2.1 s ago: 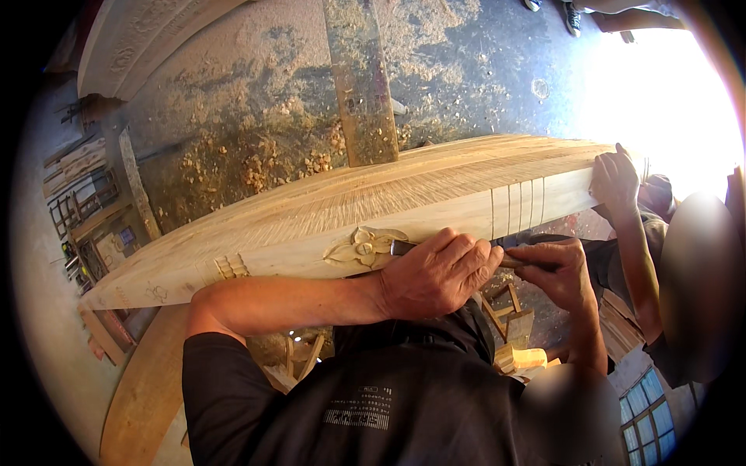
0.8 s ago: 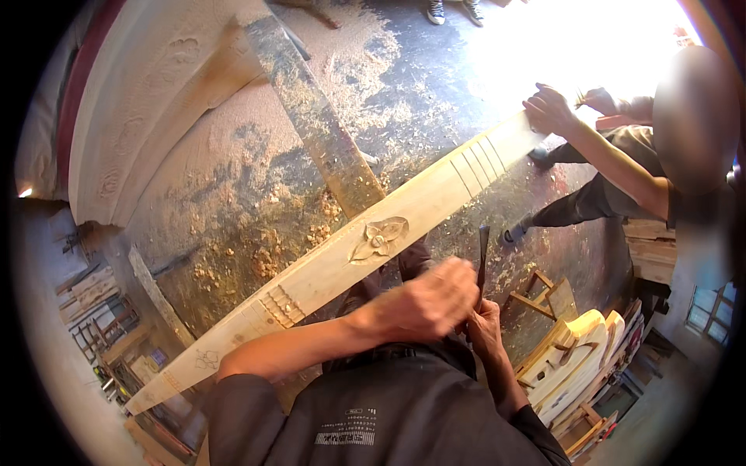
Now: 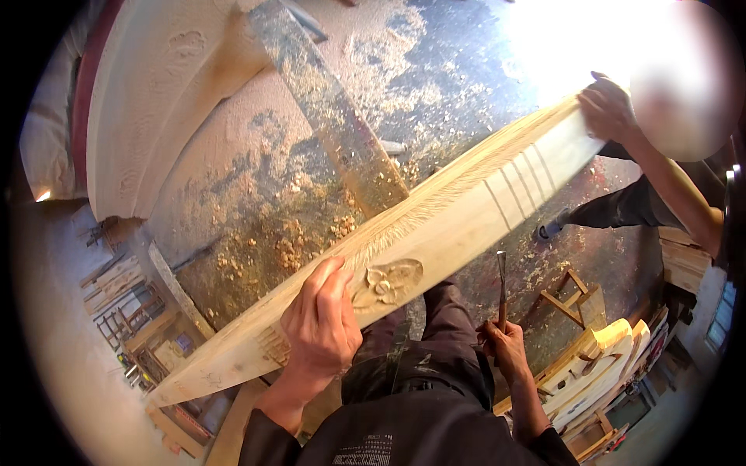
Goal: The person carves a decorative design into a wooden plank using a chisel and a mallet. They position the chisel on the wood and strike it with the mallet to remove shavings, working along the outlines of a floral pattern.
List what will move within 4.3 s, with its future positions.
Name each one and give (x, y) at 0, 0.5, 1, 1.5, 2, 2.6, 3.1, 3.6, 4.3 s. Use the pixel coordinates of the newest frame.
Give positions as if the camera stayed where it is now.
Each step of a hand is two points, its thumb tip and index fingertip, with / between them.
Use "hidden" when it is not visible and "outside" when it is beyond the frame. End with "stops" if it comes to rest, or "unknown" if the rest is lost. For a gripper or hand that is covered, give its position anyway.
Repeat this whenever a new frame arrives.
narrow dark gouge chisel: (502, 301) (517, 289) (560, 333) (496, 399) (521, 429) (502, 457) (528, 448) (533, 436) (539, 435)
left hand: (340, 283)/(342, 269) (365, 286)/(376, 264) (379, 277)/(384, 237) (336, 240)/(346, 218) (408, 324)/(415, 311) (506, 326)/(507, 323) (457, 316)/(453, 310) (474, 356)/(467, 352) (470, 363)/(461, 360)
right hand: (487, 320)/(480, 331) (494, 306)/(487, 317) (512, 309)/(501, 317) (472, 362)/(464, 360) (475, 358)/(466, 356) (467, 405)/(462, 403) (503, 407)/(492, 405) (514, 398)/(506, 399) (528, 379)/(522, 380)

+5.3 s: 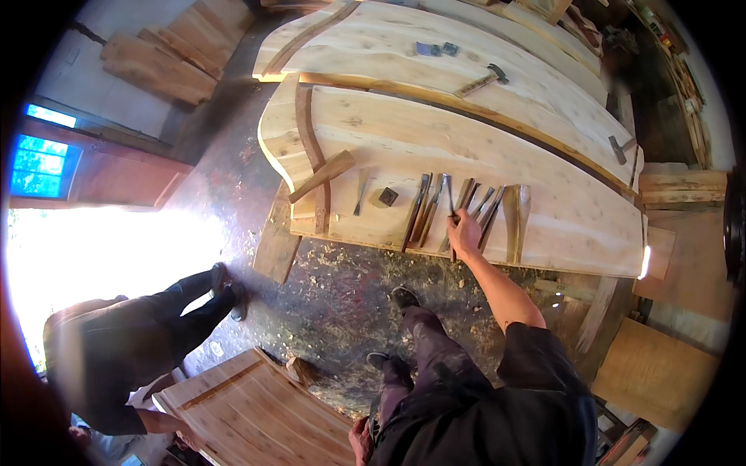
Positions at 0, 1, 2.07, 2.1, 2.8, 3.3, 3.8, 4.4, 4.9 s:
wide flat chisel with wooden handle: (451, 216) (414, 214) outside outside outside outside stops
left hand: (369, 419)/(371, 416) (386, 414)/(385, 411) outside outside outside outside stops
right hand: (446, 219)/(453, 218) (412, 201)/(411, 200) outside outside outside outside stops

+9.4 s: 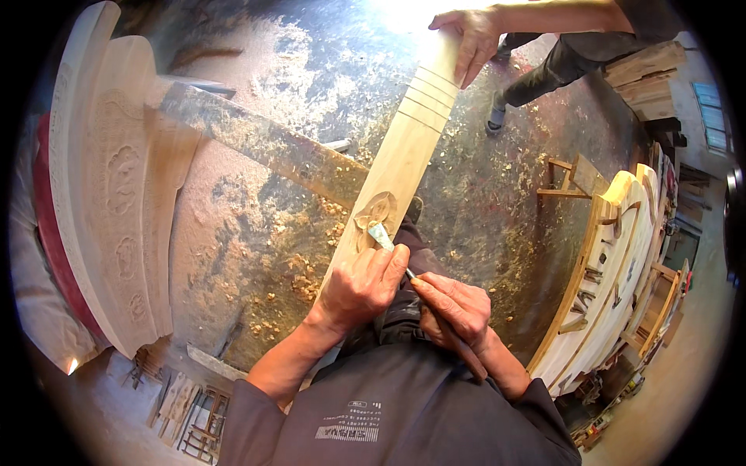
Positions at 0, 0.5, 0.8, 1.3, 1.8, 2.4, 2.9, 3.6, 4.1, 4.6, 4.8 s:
wide flat chisel with wooden handle: (427, 298) (424, 297) (425, 300) (421, 302) (418, 303) (422, 304) (420, 300) (440, 286) (475, 217) (468, 204) (468, 210)
left hand: (391, 266)/(401, 245) (389, 264)/(401, 240) (390, 265)/(402, 242) (388, 266)/(401, 243) (387, 265)/(400, 241) (389, 265)/(400, 243) (390, 264)/(400, 241) (394, 291)/(405, 266) (461, 225)/(475, 188) (482, 214)/(476, 174) (485, 224)/(472, 178)
right hand: (428, 298)/(419, 280) (422, 297)/(416, 277) (421, 300)/(416, 280) (419, 302)/(412, 281) (415, 301)/(410, 281) (418, 303)/(412, 281) (417, 299)/(412, 279) (474, 285)/(449, 280) (512, 206)/(483, 208) (510, 180)/(486, 193) (507, 190)/(488, 194)

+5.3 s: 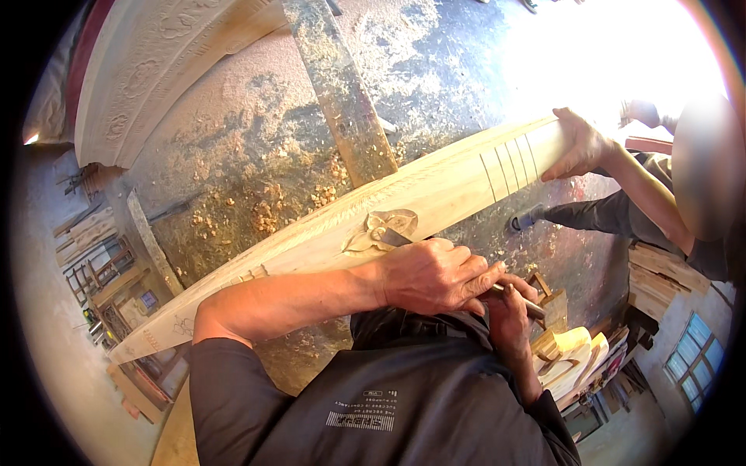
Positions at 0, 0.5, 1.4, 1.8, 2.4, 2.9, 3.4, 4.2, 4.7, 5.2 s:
wide flat chisel with wooden handle: (462, 274) (463, 277) (462, 277) (461, 278) (459, 283) (458, 291) stops
left hand: (476, 309)/(502, 264) (475, 305)/(503, 264) (476, 299)/(502, 264) (476, 299)/(500, 264) (478, 303)/(496, 268) (476, 310)/(490, 278) (476, 315)/(487, 282) (473, 320)/(485, 283) (473, 317)/(492, 284) (473, 318)/(495, 283)
right hand: (509, 289)/(498, 275) (504, 293)/(490, 277) (506, 293)/(495, 279) (501, 296)/(489, 279) (495, 300)/(487, 282) (488, 310)/(481, 290) (486, 316)/(478, 298) (491, 318)/(480, 300) (495, 314)/(483, 299) (495, 311)/(483, 296)

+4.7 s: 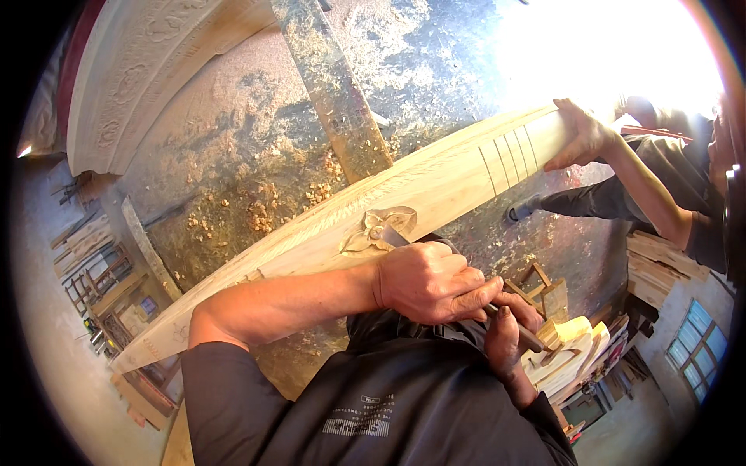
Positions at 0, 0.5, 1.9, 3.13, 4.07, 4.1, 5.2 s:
wide flat chisel with wooden handle: (463, 290) (461, 291) (460, 287) (467, 287) (469, 273) stops
left hand: (477, 314)/(496, 281) (477, 316)/(498, 279) (478, 308)/(497, 272) (476, 308)/(509, 283) (480, 298)/(511, 260) stops
right hand: (499, 310)/(486, 295) (499, 307)/(486, 292) (498, 297)/(483, 290) (504, 308)/(502, 292) (511, 286)/(494, 271) (511, 287)/(494, 273) (515, 284)/(499, 269)

